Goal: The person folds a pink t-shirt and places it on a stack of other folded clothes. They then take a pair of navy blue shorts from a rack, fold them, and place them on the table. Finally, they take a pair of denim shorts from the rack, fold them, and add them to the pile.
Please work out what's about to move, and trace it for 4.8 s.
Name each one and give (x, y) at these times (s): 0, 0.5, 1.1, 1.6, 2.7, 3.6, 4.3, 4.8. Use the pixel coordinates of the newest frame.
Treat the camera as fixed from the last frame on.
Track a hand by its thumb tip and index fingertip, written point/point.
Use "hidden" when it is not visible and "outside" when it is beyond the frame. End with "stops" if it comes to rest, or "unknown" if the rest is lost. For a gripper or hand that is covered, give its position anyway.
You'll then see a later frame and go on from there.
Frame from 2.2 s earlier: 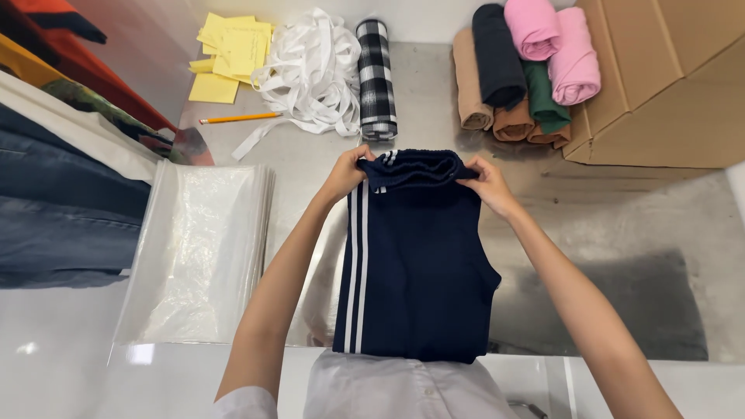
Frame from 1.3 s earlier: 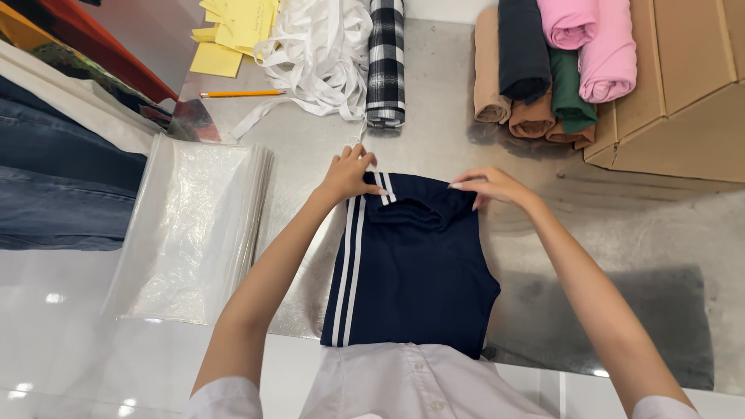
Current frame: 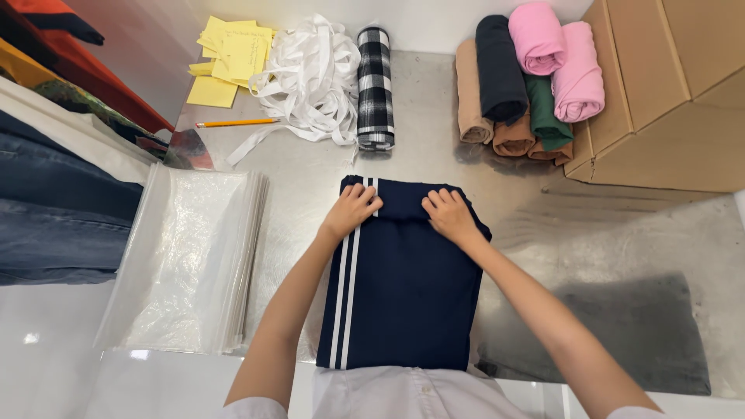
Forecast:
navy pants with white stripes: (405, 274) (402, 274) (403, 275) (405, 276) (406, 282) (407, 279) (400, 282) (399, 291)
left hand: (371, 198)/(371, 204) (369, 208)/(371, 195) (377, 200)/(393, 179) (388, 200)/(398, 192) (376, 227)/(388, 189) (381, 194)/(386, 182) (386, 199)/(392, 193) (377, 234)/(392, 208)
right hand: (427, 209)/(427, 204) (416, 210)/(414, 203) (412, 211)/(403, 182) (413, 211)/(409, 184) (433, 224)/(426, 192) (417, 222)/(414, 189) (402, 227)/(401, 195) (400, 247)/(399, 213)

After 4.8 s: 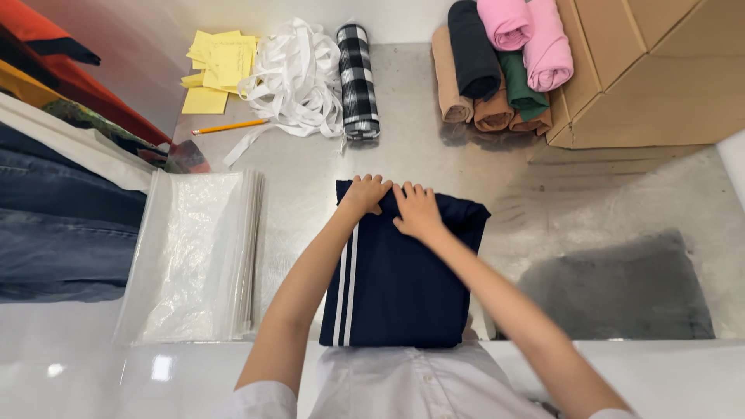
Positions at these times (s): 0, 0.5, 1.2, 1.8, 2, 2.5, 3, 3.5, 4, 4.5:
navy pants with white stripes: (402, 263) (406, 261) (391, 251) (393, 248) (394, 253) (391, 258) (393, 263) (395, 260) (388, 259) (389, 257)
left hand: (376, 212)/(388, 186) (380, 217)/(388, 185) (364, 186)/(370, 175) (368, 181)/(371, 170) (363, 196)/(371, 175) (364, 210)/(370, 178) (356, 218)/(369, 190) (366, 216)/(364, 184) (357, 205)/(359, 187) (354, 197)/(365, 179)
right hand: (398, 219)/(394, 187) (401, 220)/(400, 185) (394, 204)/(394, 177) (399, 206)/(396, 174) (401, 207)/(396, 177) (406, 211)/(393, 180) (429, 225)/(423, 192) (427, 226)/(418, 185) (412, 213)/(403, 180) (408, 215)/(400, 179)

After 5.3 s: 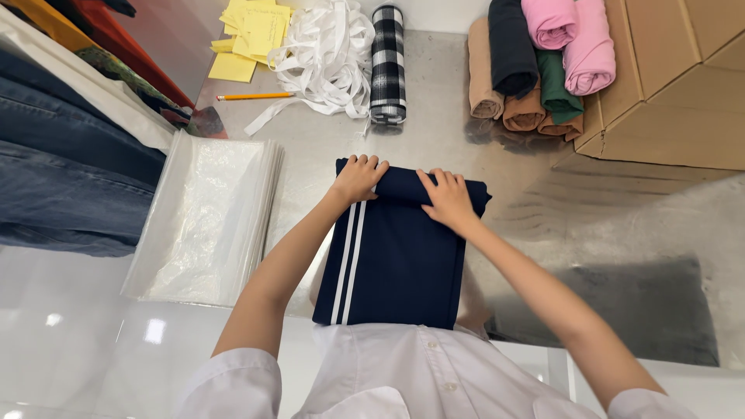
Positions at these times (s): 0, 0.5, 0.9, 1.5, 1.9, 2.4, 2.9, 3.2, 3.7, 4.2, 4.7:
navy pants with white stripes: (398, 239) (395, 247) (396, 248) (388, 245) (387, 253) (386, 248) (388, 244) (392, 225) (394, 220) (391, 233) (392, 236)
left hand: (373, 196)/(384, 165) (371, 216)/(382, 173) (371, 201)/(381, 174) (365, 200)/(380, 168) (359, 212)/(376, 186) (370, 210)/(375, 172) (364, 193)/(378, 171) (368, 177)/(382, 148) (369, 168)/(382, 149) (376, 207)/(367, 178) (372, 231)/(359, 204)
right hand: (425, 205)/(417, 171) (408, 220)/(408, 178) (417, 218)/(412, 176) (418, 209)/(410, 180) (394, 226)/(403, 185) (406, 219)/(400, 179) (409, 206)/(407, 173) (420, 169)/(413, 155) (411, 194)/(413, 160) (412, 203)/(408, 166) (395, 195)/(402, 162)

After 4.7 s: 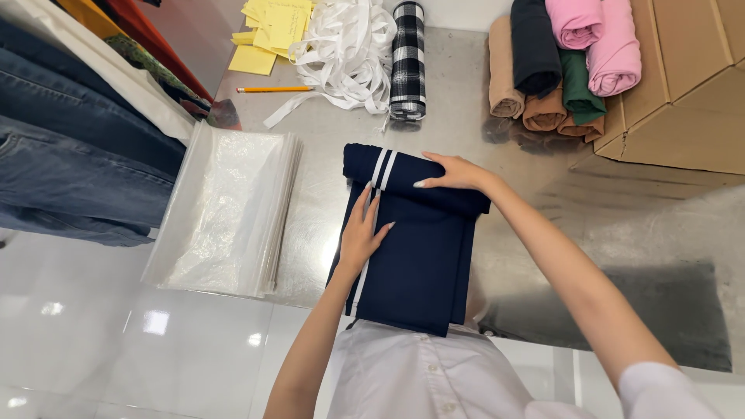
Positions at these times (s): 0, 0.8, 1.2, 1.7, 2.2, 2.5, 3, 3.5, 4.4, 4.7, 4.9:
navy pants with white stripes: (412, 227) (405, 238) (402, 245) (406, 248) (400, 263) (400, 272) (405, 298) (409, 297) (443, 184) (446, 145) (448, 127)
left hand: (392, 222)/(380, 194) (398, 240)/(392, 228) (397, 252)/(397, 237) (412, 287)/(415, 262) (386, 269)/(388, 255) (374, 276)/(387, 238) (392, 317)/(389, 287) (386, 333)/(390, 296) (444, 196)/(426, 180) (428, 168)/(423, 155) (424, 158)/(412, 135)
right hand: (416, 186)/(423, 154) (416, 215)/(405, 179) (397, 232)/(396, 205) (396, 223)/(395, 189) (402, 267)/(393, 229) (401, 281)/(386, 257) (395, 312)/(397, 261) (400, 315)/(405, 284) (428, 198)/(454, 172) (430, 155)/(453, 134) (436, 138)/(453, 122)

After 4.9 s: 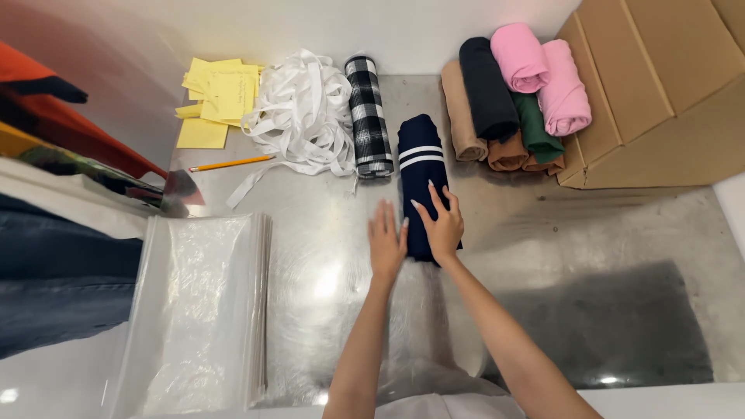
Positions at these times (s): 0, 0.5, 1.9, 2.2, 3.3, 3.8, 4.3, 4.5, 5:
navy pants with white stripes: (426, 189) (414, 136) (402, 117) stops
left hand: (406, 223)/(391, 200) (383, 174)/(383, 144) (382, 263)/(380, 245) (364, 357)/(371, 336) outside outside outside outside outside
right hand: (416, 202)/(430, 183) (405, 151)/(416, 133) (469, 248)/(466, 240) (467, 344)/(462, 336) outside outside outside outside outside

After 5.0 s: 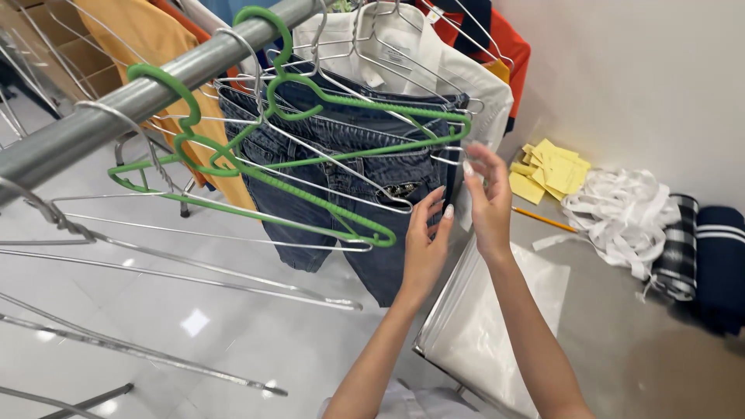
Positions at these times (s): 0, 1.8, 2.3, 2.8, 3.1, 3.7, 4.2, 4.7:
blue denim shorts: (338, 198) (338, 198) (338, 198) (342, 200) (347, 215) (361, 212) (358, 204) (360, 249)
bunch of green and wire hangers: (285, 157) (152, 290) (193, 291) stops
silver wire hanger with end hooks: (332, 122) (332, 122) (331, 106) (333, 107) (343, 108) (347, 104) (340, 110) (377, 87)
left hand: (450, 210)/(442, 189) (362, 260)/(350, 236) (397, 185)/(393, 161) (424, 185)/(391, 163) (435, 191)/(410, 163) (425, 206)/(405, 187) (428, 198)/(424, 194) (425, 230)/(426, 225)
right hand: (465, 168)/(476, 146) (385, 228)/(377, 209) (463, 168)/(458, 146) (450, 181)/(421, 165) (435, 203)/(426, 185) (431, 201)/(439, 195) (438, 192)/(452, 191) (437, 216)/(422, 211)

